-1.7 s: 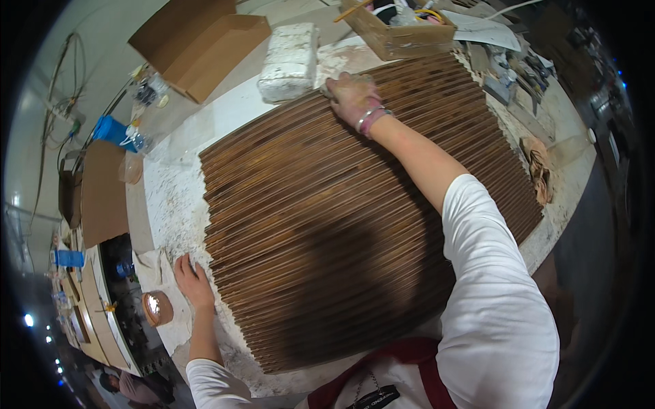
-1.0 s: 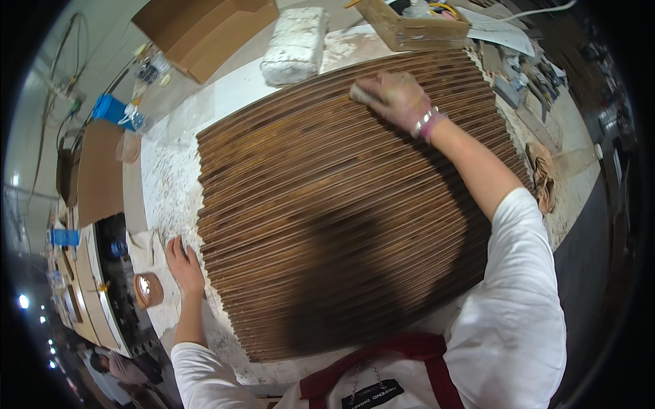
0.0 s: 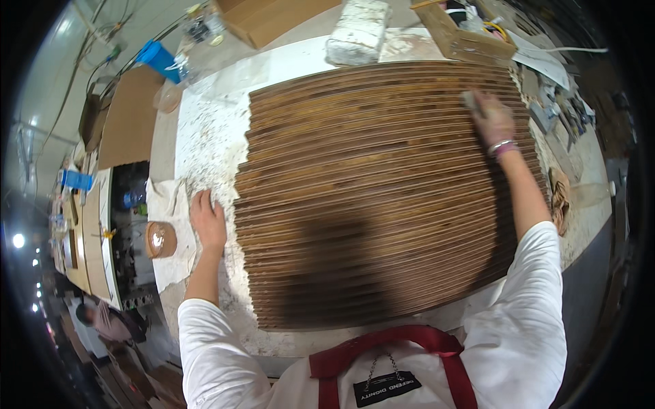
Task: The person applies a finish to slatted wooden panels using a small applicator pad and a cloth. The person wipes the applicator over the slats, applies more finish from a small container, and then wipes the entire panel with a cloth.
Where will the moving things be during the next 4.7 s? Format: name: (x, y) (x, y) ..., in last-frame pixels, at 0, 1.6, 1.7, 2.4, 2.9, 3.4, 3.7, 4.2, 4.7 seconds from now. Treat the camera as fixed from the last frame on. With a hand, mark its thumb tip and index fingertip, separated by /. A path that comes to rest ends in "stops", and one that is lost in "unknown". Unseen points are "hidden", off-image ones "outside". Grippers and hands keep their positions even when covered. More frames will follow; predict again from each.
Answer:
small grey applicator pad: (469, 100) (306, 239) (329, 229) (245, 264) (334, 240) (466, 181) (441, 213) (496, 163) (523, 133)
left hand: (214, 206)/(207, 192) (222, 194)/(212, 182) (223, 194)/(213, 182) (225, 193)/(216, 180) (203, 207)/(189, 191) (242, 329)/(222, 319) (229, 327)/(215, 319) (227, 318)/(216, 310) (233, 319)/(222, 313)
right hand: (470, 104)/(470, 93) (321, 247)/(307, 231) (339, 241)/(328, 222) (262, 265)/(258, 257) (352, 244)/(348, 243) (462, 189)/(461, 189) (455, 209)/(460, 204) (502, 170)/(501, 171) (521, 141)/(519, 139)

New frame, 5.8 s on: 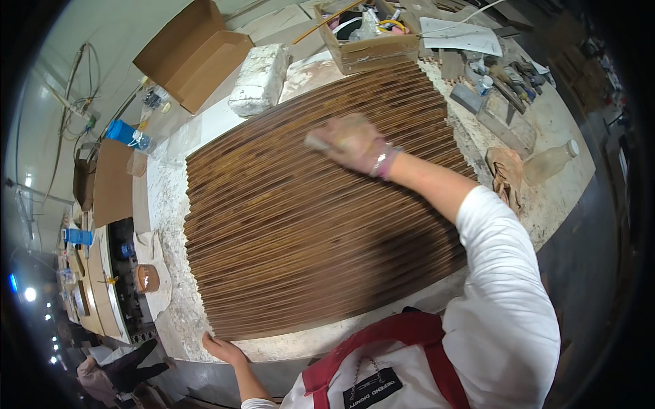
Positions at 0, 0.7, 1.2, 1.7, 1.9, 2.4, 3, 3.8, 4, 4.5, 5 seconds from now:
small grey applicator pad: (316, 141) (432, 59) (349, 97) (204, 269) (168, 274) (165, 277) stops
stained peach cloth: (506, 176) (506, 176) (506, 176) (506, 176) (506, 176) (506, 176) (497, 174) (334, 278) (340, 282) (492, 222) (515, 221)
left hand: (212, 340)/(205, 334) (210, 344)/(206, 340) (216, 342)/(210, 336) (226, 336)/(219, 328) (231, 337)/(224, 328) (231, 338)/(218, 328) (261, 347)/(244, 341) (322, 322)/(300, 305) (314, 314)/(290, 290) (317, 317)/(287, 291) (316, 318)/(286, 293)
right hand: (323, 142)/(322, 133) (430, 59)/(429, 56) (349, 103)/(348, 89) (199, 276)/(202, 256) (165, 284)/(176, 270) (173, 286)/(171, 274) (499, 173)/(505, 157) (331, 317)/(315, 302) (371, 287)/(352, 278) (485, 245)/(478, 227) (515, 217)/(506, 206)

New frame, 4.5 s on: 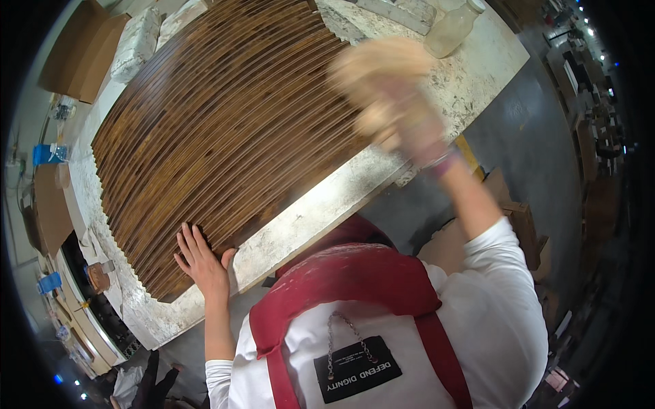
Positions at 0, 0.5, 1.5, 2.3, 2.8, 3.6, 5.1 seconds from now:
stained peach cloth: (379, 82) (411, 76) (238, 175) (208, 223) (174, 216) (165, 213) (130, 232)
left hand: (233, 248)/(192, 227) (233, 250)/(192, 230) (254, 201)/(235, 183) (213, 234)/(201, 224) (180, 229)/(172, 221) (179, 223)/(171, 206) (137, 233)/(131, 224)
right hand: (383, 113)/(371, 98) (413, 75)/(399, 67) (307, 182)/(280, 131) (315, 177)/(279, 139) (312, 182)/(268, 148) (311, 185)/(270, 150) (261, 136)/(230, 117)

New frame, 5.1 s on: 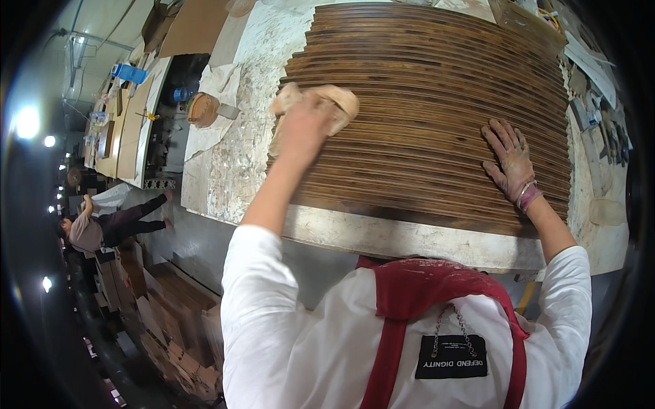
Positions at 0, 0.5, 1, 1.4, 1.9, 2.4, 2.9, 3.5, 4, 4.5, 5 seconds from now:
stained peach cloth: (312, 110) (283, 112) (323, 100) (253, 103) (305, 85) (301, 93) (298, 95) (256, 101) (355, 65) (283, 55) (328, 63)
left hand: (315, 117)/(318, 105) (294, 119)/(298, 111) (329, 105)/(334, 99) (260, 106)/(260, 102) (312, 95)/(317, 90) (312, 102)/(315, 96) (299, 101)/(304, 96) (265, 105)/(269, 98) (355, 83)/(353, 75) (290, 62)/(285, 59) (335, 72)/(334, 67)
right hand: (489, 164)/(486, 130) (469, 139)/(466, 108) (468, 138)/(466, 107) (466, 137)/(464, 106) (465, 137)/(464, 106) (448, 131)/(442, 102) unknown

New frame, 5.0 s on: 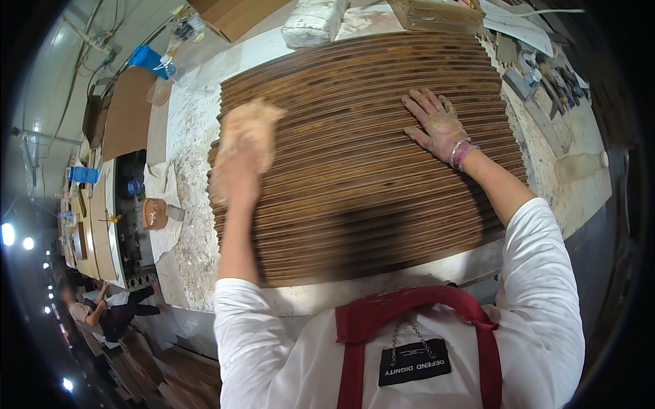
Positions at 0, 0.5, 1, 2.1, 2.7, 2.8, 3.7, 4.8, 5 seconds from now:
stained peach cloth: (246, 143) (306, 121) (344, 81) (312, 89) (308, 64) (292, 69) (342, 48) (440, 45) (473, 41)
left hand: (254, 150)/(253, 143) (311, 136)/(310, 114) (352, 86)/(349, 75) (311, 95)/(306, 91) (310, 74)/(306, 64) (300, 77)/(297, 68) (278, 69)/(268, 60) (262, 74)/(254, 66) (262, 73)/(255, 64)
right hand: (409, 129)/(408, 98) (415, 129)/(411, 98) (398, 98)/(396, 68) (395, 101)/(386, 80) (395, 103)/(386, 81) (395, 104)/(386, 81) (325, 62)/(323, 52) (436, 41)/(433, 35) (477, 39)/(477, 40)

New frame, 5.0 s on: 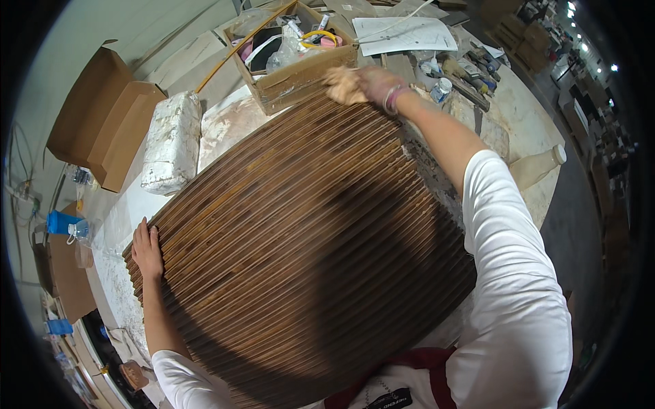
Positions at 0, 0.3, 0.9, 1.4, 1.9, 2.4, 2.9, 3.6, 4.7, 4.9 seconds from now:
stained peach cloth: (351, 86) (325, 100) (361, 72) (334, 82) (332, 136) (320, 162) (332, 143) (408, 127) (395, 239) (457, 175)
left hand: (151, 230)/(143, 219) (151, 232)/(143, 222) (151, 230)/(143, 220) (151, 231)/(143, 223) (152, 227)/(144, 218) (221, 231)/(205, 209) (223, 228)/(206, 205) (224, 227)/(208, 205) (327, 357)/(299, 331) (329, 353)/(298, 331)
right hand: (355, 82)/(356, 82) (318, 102)/(312, 100) (357, 60)/(360, 60) (337, 77)/(336, 72) (343, 131)/(339, 126) (318, 161)/(317, 161) (329, 151)/(330, 153) (402, 119)/(408, 120) (406, 249)/(400, 242) (460, 167)/(458, 155)

